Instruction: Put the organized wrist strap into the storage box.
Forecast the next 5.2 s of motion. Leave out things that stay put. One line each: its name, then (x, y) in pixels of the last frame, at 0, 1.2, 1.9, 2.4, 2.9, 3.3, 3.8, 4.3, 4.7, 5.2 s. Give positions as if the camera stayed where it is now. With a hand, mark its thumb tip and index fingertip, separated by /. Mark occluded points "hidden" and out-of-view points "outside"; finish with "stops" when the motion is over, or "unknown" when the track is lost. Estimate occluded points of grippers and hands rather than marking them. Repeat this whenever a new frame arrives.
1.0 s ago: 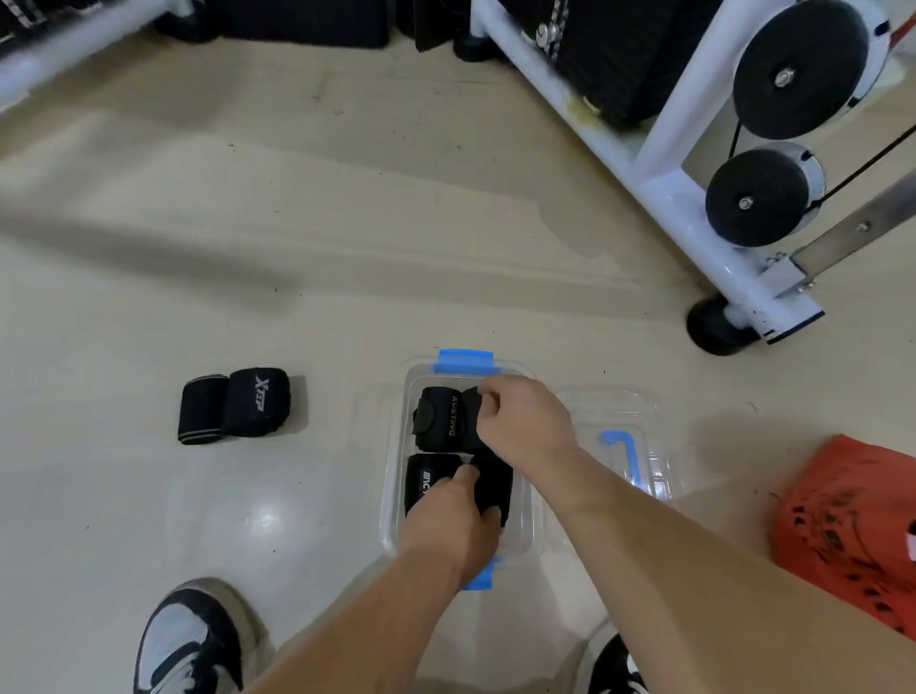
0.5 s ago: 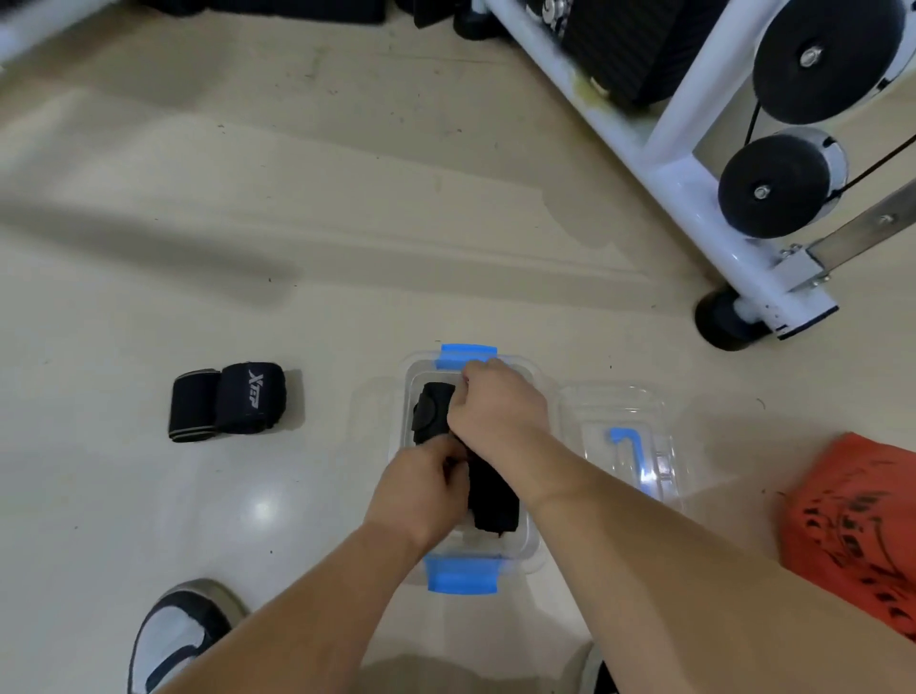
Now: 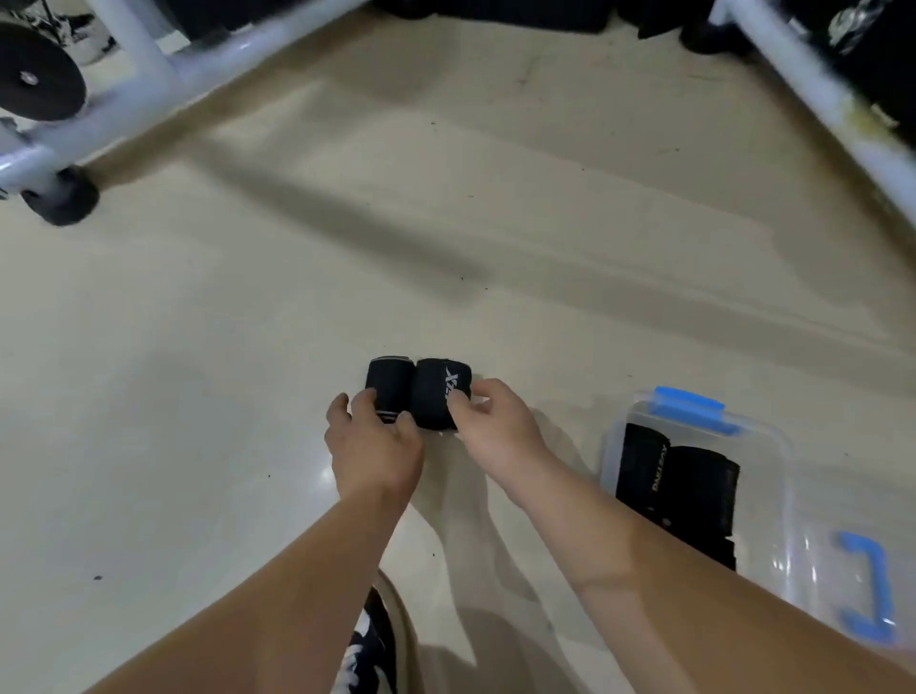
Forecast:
black rolled wrist strap with white XTEP logo: (442, 392) (630, 414) (697, 473) (677, 460) (676, 456) (711, 468) (683, 472) (683, 472) (675, 470) (688, 513)
black rolled wrist strap with gray edging: (391, 388) (527, 406) (707, 606) (691, 604) (696, 611) (653, 568) (653, 568) (653, 568) (627, 550) (607, 574)
clear plastic lid with blue handle: (856, 580) (856, 580) (856, 580) (861, 556) (865, 533) (882, 454) (721, 542) (701, 542) (680, 539) (662, 565)
clear storage box with blue latches: (694, 508) (694, 508) (694, 508) (694, 508) (694, 508) (694, 508) (694, 508) (679, 543) (661, 536) (648, 565)
left hand: (401, 415)/(374, 393) (553, 388)/(525, 385) (689, 622)/(671, 584) (713, 574)/(691, 550) (730, 579)/(707, 566) (788, 503)/(781, 526) (625, 565)/(592, 562) (666, 618)/(606, 620) (619, 595)/(565, 583) (586, 551)/(531, 557)
right hand: (454, 390)/(462, 383) (601, 397)/(648, 399) (819, 551)/(823, 561) unknown

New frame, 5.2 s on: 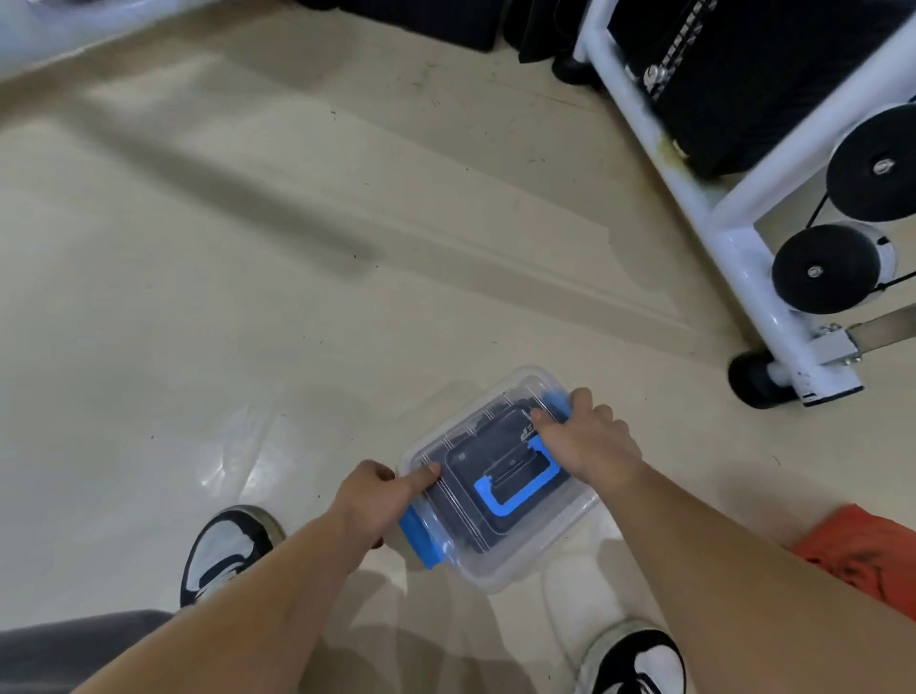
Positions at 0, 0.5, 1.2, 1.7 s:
black rolled wrist strap with white XTEP logo: (518, 434) (529, 487) stops
black rolled wrist strap with gray edging: (461, 489) (450, 513) stops
clear plastic lid with blue handle: (501, 477) (498, 508) stops
clear storage box with blue latches: (492, 479) (492, 514) stops
left hand: (437, 464)/(399, 480) (441, 495)/(409, 510) (432, 489)/(406, 517) (436, 491)/(392, 516)
right hand: (537, 407)/(569, 401) (571, 463)/(589, 467) (555, 459)/(580, 469) (555, 459)/(565, 474)

